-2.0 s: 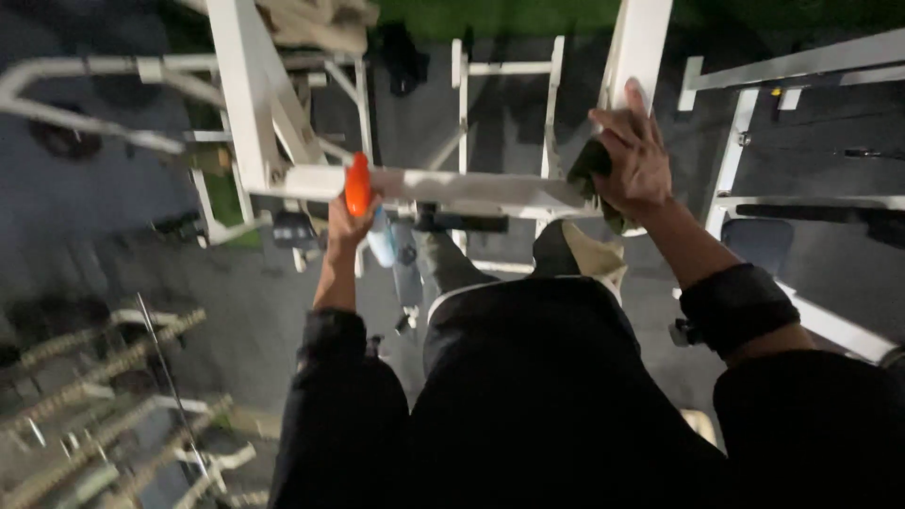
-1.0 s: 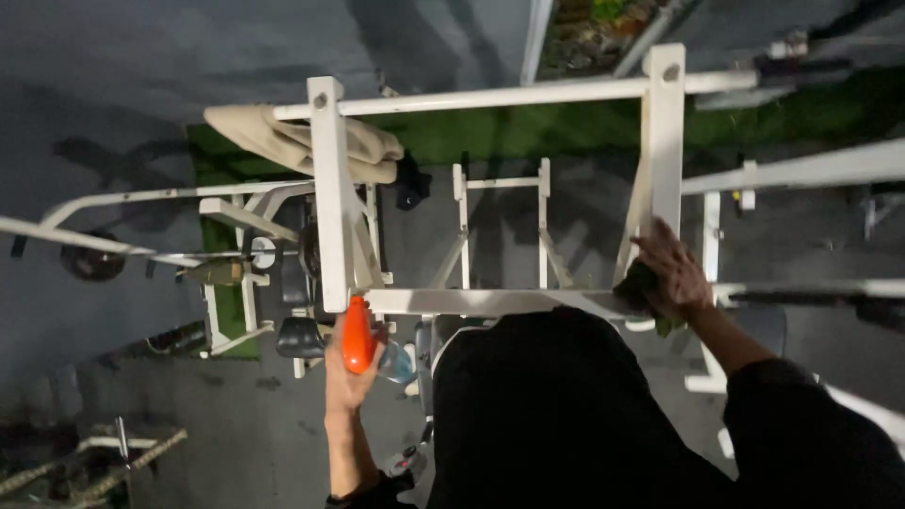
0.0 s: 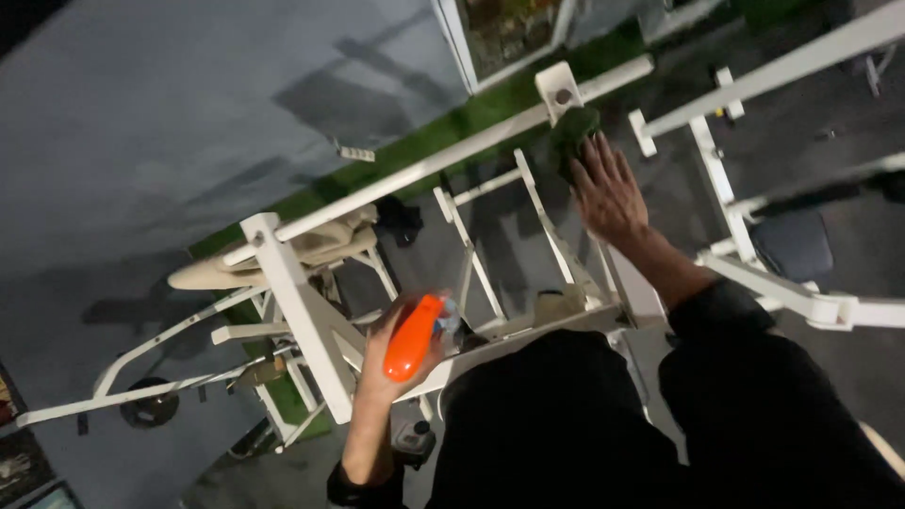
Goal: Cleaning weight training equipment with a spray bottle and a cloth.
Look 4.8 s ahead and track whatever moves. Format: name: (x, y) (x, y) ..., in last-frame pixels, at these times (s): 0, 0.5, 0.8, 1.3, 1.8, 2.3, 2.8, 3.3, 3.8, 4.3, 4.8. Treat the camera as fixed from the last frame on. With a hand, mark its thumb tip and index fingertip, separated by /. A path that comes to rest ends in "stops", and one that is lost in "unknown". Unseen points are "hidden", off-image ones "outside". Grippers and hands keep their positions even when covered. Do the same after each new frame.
spray bottle with orange trigger: (424, 332) (380, 332) (390, 346) (394, 350) (392, 350) (347, 232) (349, 214) (352, 205) (365, 224) (366, 230) (362, 235)
green cloth: (573, 139) (580, 145) (604, 201) (577, 103) (571, 119) (442, 144) (406, 178) (510, 128) (594, 205) (570, 129) (598, 179)
left hand: (440, 333)/(440, 296) (396, 331)/(380, 307) (404, 341)/(390, 329) (424, 341)/(412, 331) (408, 338)/(396, 331) (361, 228)/(341, 216) (365, 205)/(353, 193) (364, 199)/(352, 191) (370, 195)/(364, 192) (358, 204)/(352, 189) (358, 205)/(351, 197)
right hand: (576, 195)/(578, 155) (573, 165)/(585, 122) (601, 228)/(604, 190) (575, 113)/(588, 70) (512, 119)/(503, 96) (429, 158)/(431, 155) (400, 188)/(406, 177) (538, 155)/(498, 125) (617, 231)/(623, 189) (558, 139)/(598, 105) (568, 200)/(614, 153)

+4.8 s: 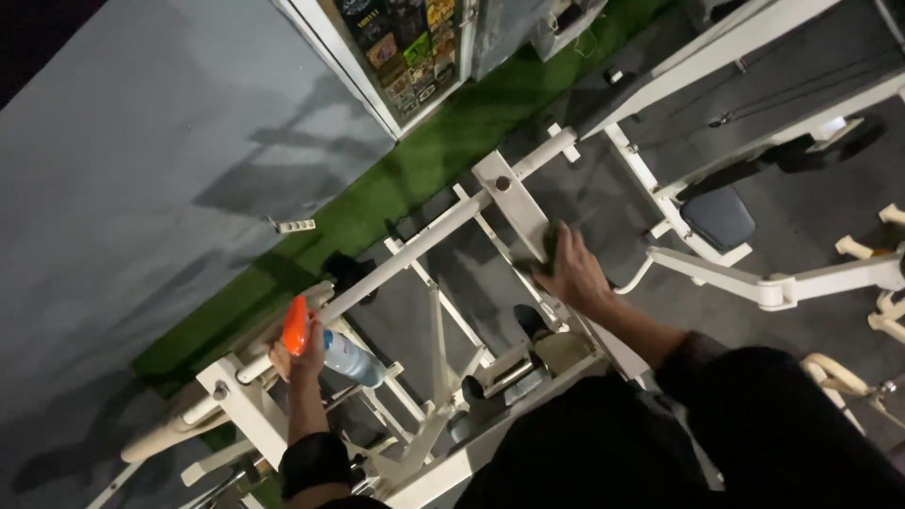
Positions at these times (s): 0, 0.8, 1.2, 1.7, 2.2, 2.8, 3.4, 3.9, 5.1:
spray bottle with orange trigger: (332, 346) (354, 325) (359, 330) (359, 331) (358, 333) (366, 323) (363, 328) (366, 325) (379, 323)
green cloth: (552, 247) (533, 176) (524, 174) (589, 100) (559, 151) (597, 112) (614, 127) (618, 111) (543, 205)
left hand: (321, 318)/(311, 311) (338, 299)/(323, 295) (341, 309)/(334, 299) (342, 309)/(334, 297) (342, 313)/(333, 300) (351, 308)/(343, 296) (354, 312)/(341, 299) (358, 314)/(341, 301) (374, 303)/(358, 290)
right hand: (529, 273)/(559, 220) (539, 151)/(545, 131) (527, 155)/(521, 145) (575, 97)/(589, 79) (560, 163)/(567, 153) (637, 78)/(620, 89) (652, 92)/(652, 92) (632, 87)/(627, 108) (523, 229)/(542, 196)

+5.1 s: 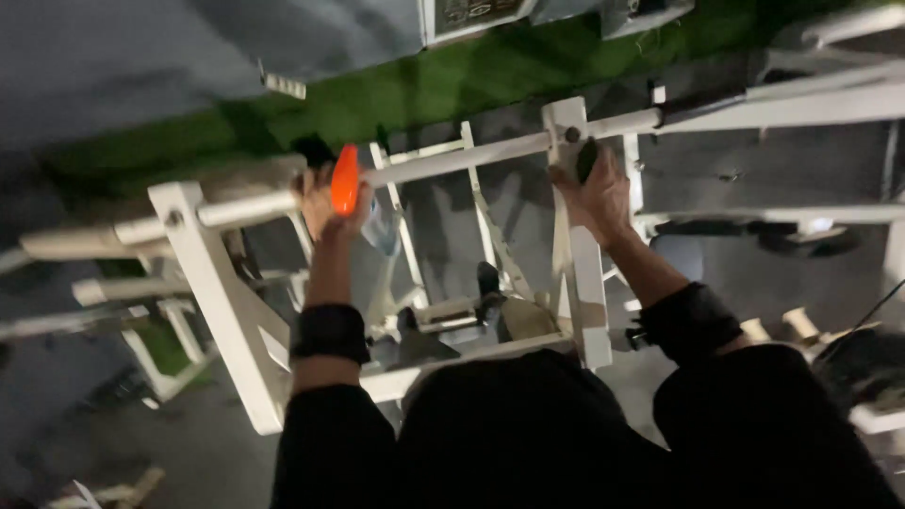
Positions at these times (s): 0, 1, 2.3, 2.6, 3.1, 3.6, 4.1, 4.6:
spray bottle with orange trigger: (362, 206) (371, 184) (354, 181) (342, 190) (331, 181) (330, 182) (334, 176) (322, 162)
green cloth: (585, 160) (571, 259) (572, 380) (470, 347) (509, 344) (514, 342) (542, 341) (516, 331)
left hand: (365, 183)/(352, 161) (386, 169)/(360, 151) (352, 147)/(333, 144) (341, 164)/(334, 137) (335, 151)/(325, 125) (333, 154)/(328, 131) (338, 149)/(328, 127) (324, 133)/(311, 100)
right hand: (554, 174)/(587, 150) (560, 272)/(562, 250) (570, 379)/(582, 368) (465, 368)/(456, 350) (499, 368)/(507, 348) (503, 371)/(515, 348) (508, 361)/(537, 345) (495, 349)/(513, 327)

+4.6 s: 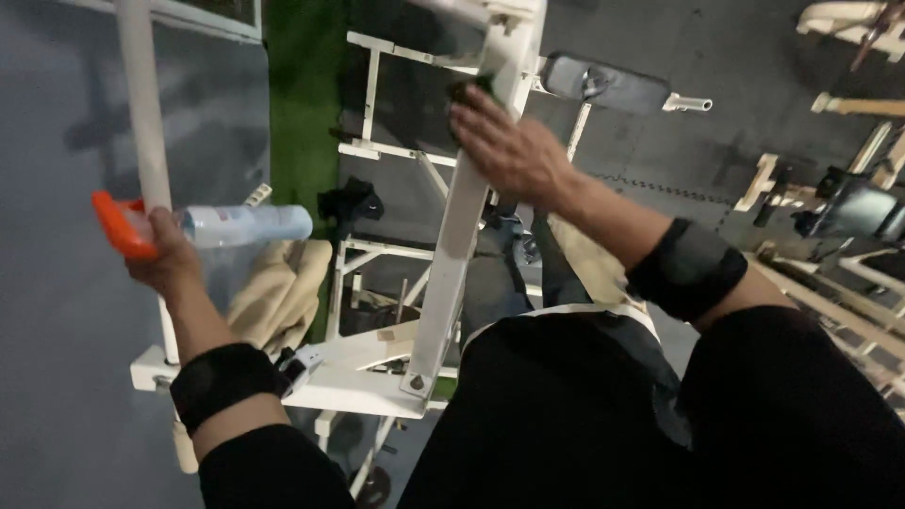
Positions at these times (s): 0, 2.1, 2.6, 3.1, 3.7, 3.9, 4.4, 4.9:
spray bottle with orange trigger: (206, 226) hidden hidden hidden (194, 283) (211, 258) (231, 224) (231, 212)
green cloth: (472, 105) outside (518, 18) outside outside outside outside outside
right hand: (481, 146)/(464, 107) outside (536, 6)/(524, 21) outside outside outside (397, 28)/outside (390, 2)/outside

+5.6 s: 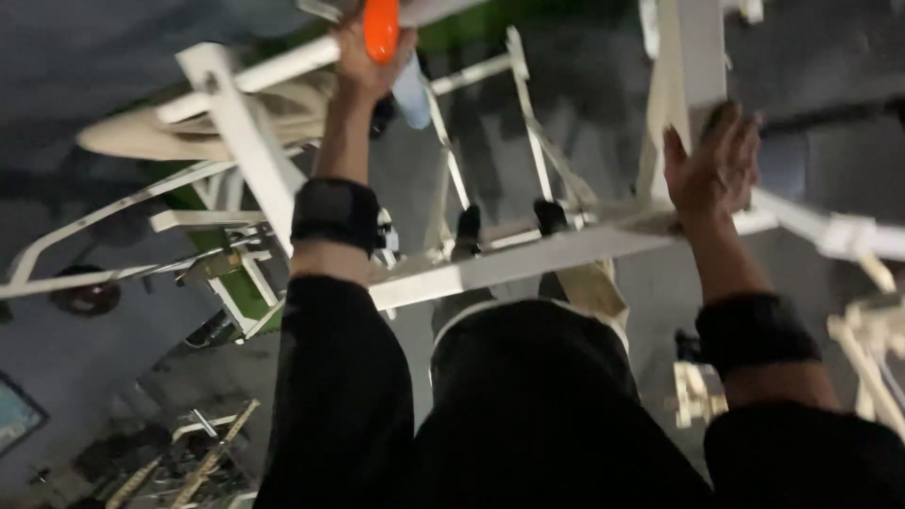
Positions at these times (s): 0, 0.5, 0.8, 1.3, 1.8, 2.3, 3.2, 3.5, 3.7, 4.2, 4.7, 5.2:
spray bottle with orange trigger: (396, 64) (300, 384) (343, 478) (364, 466) (370, 447) (342, 419) (323, 342) (319, 334) (318, 341) (268, 306) (250, 166) (257, 186)
green cloth: (721, 130) (721, 111) (600, 156) (387, 236) (297, 221) (241, 178) (222, 125) (188, 78) (199, 67) (351, 69) stops
left hand: (414, 32)/(394, 17) (316, 362)/(279, 325) (331, 472)/(302, 452) (358, 456)/(342, 438) (364, 436)/(356, 421) (338, 404)/(326, 390) (333, 316)/(314, 317) (334, 314)/(316, 312) (331, 319)/(320, 317) (286, 296)/(264, 287) (263, 166)/(235, 148) (281, 165)/(241, 160)
right hand: (667, 138)/(736, 106) (679, 128)/(742, 92) (672, 128)/(729, 84) (389, 240)/(380, 215) (308, 263)/(308, 260) (267, 174)/(247, 172) (201, 100)/(177, 74) (217, 114)/(188, 93) (254, 108)/(214, 90) (344, 22)/(338, 11) (334, 25)/(351, 23) (339, 23)/(352, 22)

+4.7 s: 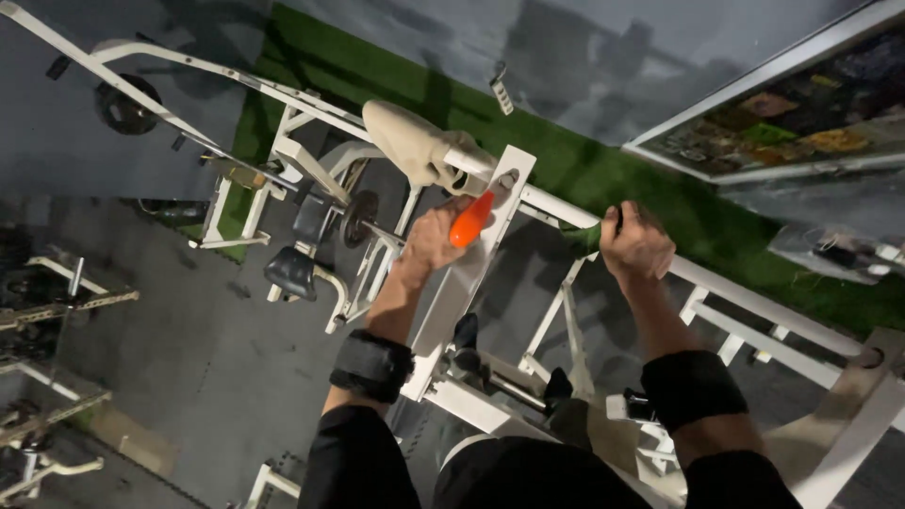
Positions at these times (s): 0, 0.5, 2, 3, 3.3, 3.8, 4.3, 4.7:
spray bottle with orange trigger: (461, 226) (439, 232) (408, 303) (409, 302) (412, 298) (413, 299) (411, 300) (430, 281)
green cloth: (585, 238) (588, 234) (498, 174) (527, 152) (512, 149) (528, 194) (531, 158) (605, 179)
left hand: (470, 235)/(464, 208) (466, 232)/(451, 210) (439, 290)/(413, 264) (444, 286)/(417, 264) (444, 291)/(416, 261) (445, 291)/(416, 261) (442, 287)/(415, 263) (443, 278)/(430, 252)
right hand: (613, 210)/(622, 217) (615, 210)/(621, 214) (493, 202)/(495, 146) (551, 159)/(566, 134) (523, 193)/(523, 169) (532, 201)/(546, 172) (534, 180)/(527, 152) (584, 182)/(605, 158)

